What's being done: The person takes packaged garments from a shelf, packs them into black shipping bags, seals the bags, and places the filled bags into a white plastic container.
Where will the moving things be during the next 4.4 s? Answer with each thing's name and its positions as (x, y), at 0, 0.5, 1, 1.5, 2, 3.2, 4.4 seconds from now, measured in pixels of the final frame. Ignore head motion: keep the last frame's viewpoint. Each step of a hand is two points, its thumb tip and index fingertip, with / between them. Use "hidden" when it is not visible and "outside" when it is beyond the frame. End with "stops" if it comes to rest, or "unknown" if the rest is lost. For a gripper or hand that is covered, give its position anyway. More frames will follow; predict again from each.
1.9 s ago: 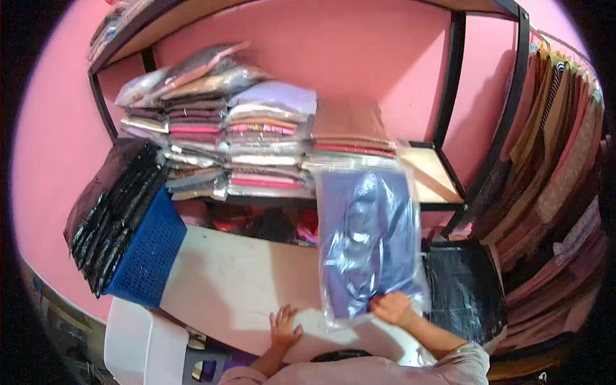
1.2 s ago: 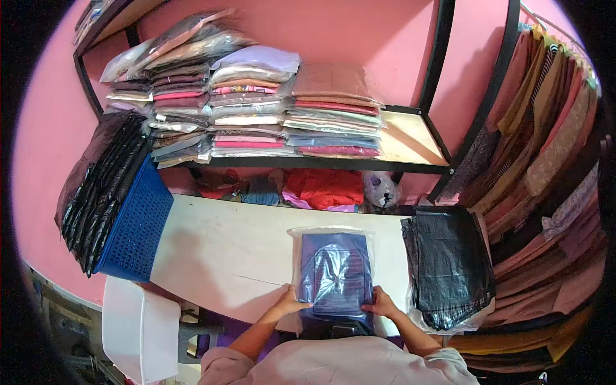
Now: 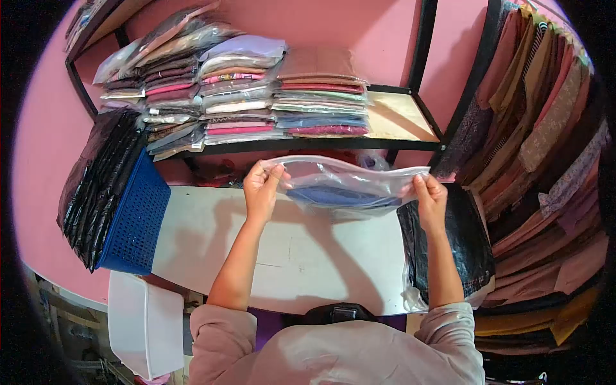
blue garment in clear plastic: (345, 191) (345, 247) (350, 244) (335, 222) (352, 244) (361, 244) (372, 240)
black shipping bag: (456, 243) (456, 243) (453, 230) (394, 236) (291, 248) (260, 242) (265, 251)
left hand: (281, 165)/(283, 165) (323, 217)/(303, 199) (339, 278)/(336, 254) (337, 249)/(332, 245) (248, 257)/(248, 257) (312, 256)/(305, 244) (277, 301)/(275, 280)
right hand: (417, 173)/(408, 179) (377, 215)/(389, 201) (421, 260)/(427, 256) (339, 257)/(339, 253) (362, 269)/(370, 250) (383, 244)/(391, 238) (373, 259)/(380, 250)

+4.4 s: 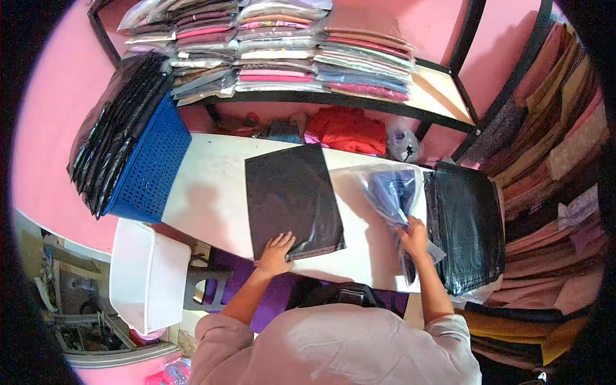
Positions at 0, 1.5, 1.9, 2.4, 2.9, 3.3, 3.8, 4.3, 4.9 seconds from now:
blue garment in clear plastic: (398, 210) (357, 294) (350, 291) (305, 293) (330, 259) (335, 255) (341, 259) (339, 250) (328, 256)
black shipping bag: (294, 202) (297, 212) (296, 212) (291, 215) (300, 207) (298, 212) (300, 220) (300, 215) (292, 189)
left hand: (292, 261)/(293, 238) (293, 251)/(294, 242) (293, 244)/(290, 242) (293, 234)/(290, 230) (281, 244)/(288, 237) (288, 252)/(294, 245) (304, 263)/(307, 256) (306, 264)/(300, 252) (282, 245)/(280, 239)
right hand: (397, 229)/(405, 221) (374, 332)/(379, 321) (372, 329)/(374, 316) (342, 321)/(335, 308) (347, 297)/(353, 284) (343, 290)/(351, 279) (335, 281)/(346, 272) (327, 270)/(339, 263) (362, 232)/(363, 230)

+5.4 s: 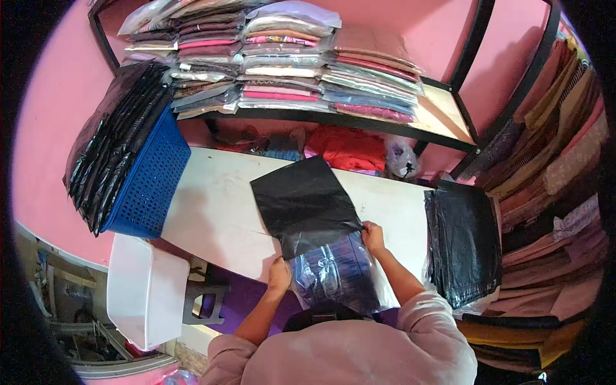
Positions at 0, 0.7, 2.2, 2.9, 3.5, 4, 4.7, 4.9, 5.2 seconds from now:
blue garment in clear plastic: (332, 271) (344, 267) (371, 235) (389, 196) (356, 291) (356, 280) (362, 282) (356, 282) (345, 276)
black shipping bag: (306, 206) (346, 202) (374, 191) (380, 210) (365, 236) (366, 234) (368, 233) stops
left hand: (286, 262)/(284, 262) (308, 243)/(308, 241) (331, 200)/(327, 213) (312, 178)/(307, 193) (322, 285)/(325, 272) (321, 273)/(321, 272) (342, 274)/(343, 263) (341, 276)/(348, 266) (349, 268)/(351, 264)
right hand: (364, 231)/(361, 227) (377, 249)/(375, 248) (415, 225)/(410, 232) (460, 212)/(451, 212) (390, 298)/(392, 289) (393, 286)/(395, 287) (357, 292)/(359, 288) (358, 294)/(358, 288) (355, 283)/(355, 278)

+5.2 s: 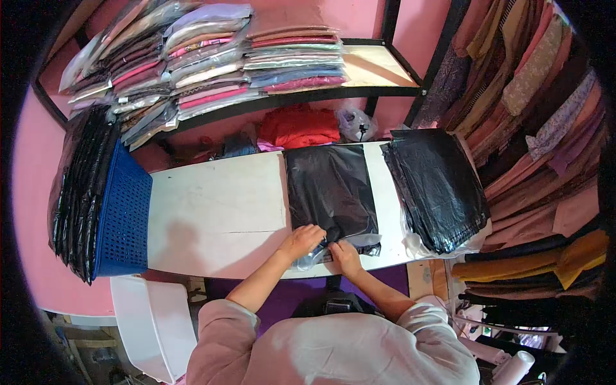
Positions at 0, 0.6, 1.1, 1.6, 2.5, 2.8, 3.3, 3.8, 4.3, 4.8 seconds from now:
blue garment in clear plastic: (321, 250) (339, 236) (339, 235) (319, 243) (340, 241) (323, 158) hidden hidden hidden hidden
black shipping bag: (331, 196) (331, 188) (332, 188) (329, 187) (330, 188) (321, 144) (330, 215) (330, 215) (318, 189) (329, 217)
left hand: (320, 240)/(322, 236) (316, 247)/(326, 234) (323, 244)/(326, 232) (302, 223)/(308, 213) (305, 240)/(298, 230) (267, 166)/(267, 160) (296, 274)/(297, 253) (295, 275)/(299, 272) (227, 170)/(238, 174) (283, 214)/(272, 214)
right hand: (334, 254)/(332, 249) (353, 233)/(359, 226) (357, 233)/(356, 226) (326, 240)/(326, 229) (380, 221)/(379, 217) (380, 152)/(381, 155) (382, 257)/(382, 240) (378, 258)/(373, 252) (400, 139)/(399, 141) (366, 196)/(381, 183)

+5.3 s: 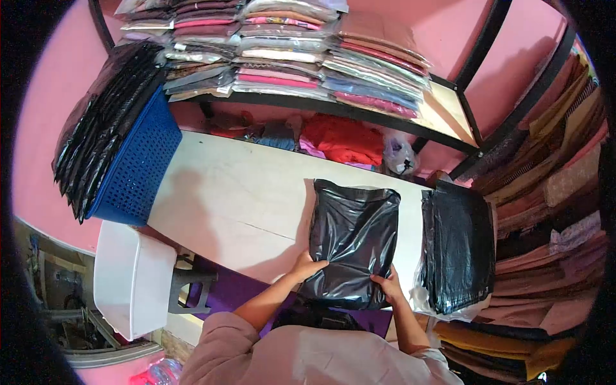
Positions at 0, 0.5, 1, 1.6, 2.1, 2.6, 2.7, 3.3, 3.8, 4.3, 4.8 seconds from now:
black shipping bag: (352, 243) (270, 271) (140, 307) (104, 274) (124, 260) (133, 256) stops
left hand: (328, 263)/(324, 252) (251, 287)/(248, 273) (139, 319)/(137, 311) (102, 291)/(104, 286) (125, 272)/(128, 270) (148, 273)/(137, 271) (147, 272)/(133, 265) (150, 279)/(147, 271) (117, 260)/(116, 256) (224, 314)/(229, 305) (258, 283)/(262, 273)
right hand: (370, 277)/(378, 261) (308, 304)/(317, 281) (168, 321)/(162, 296) (111, 265)/(106, 254) (132, 249)/(132, 232) (148, 249)/(141, 237) (144, 249)/(138, 242) (140, 255)/(142, 252) (194, 306)/(193, 299) (297, 351)/(299, 342) (325, 322)/(324, 316)

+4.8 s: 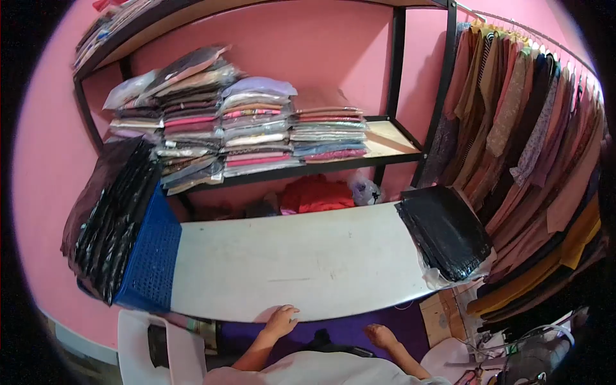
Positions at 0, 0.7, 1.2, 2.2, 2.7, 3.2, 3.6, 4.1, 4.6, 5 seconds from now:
black shipping bag: (446, 231) (445, 228) (442, 233) (329, 258) (294, 263) (291, 260) (291, 260) (291, 260) (290, 265) (281, 266)
lavender garment in clear plastic: (260, 88) (260, 88) (260, 88) (260, 88) (260, 88) (256, 86) (255, 83) (299, 100) (374, 235) (371, 247)
left hand: (299, 321)/(299, 312) (324, 290)/(324, 277) (329, 282)/(325, 275) (297, 260)/(290, 256) (302, 270)/(276, 258) unknown
right hand: (369, 334)/(365, 330) (436, 245)/(436, 242) (436, 239)/(437, 238) (361, 276)/(355, 262) (328, 160)/(324, 153) (267, 89)/(264, 83) (283, 76)/(280, 73) (340, 94)/(331, 84) (404, 261)/(394, 251) (406, 254)/(411, 241)

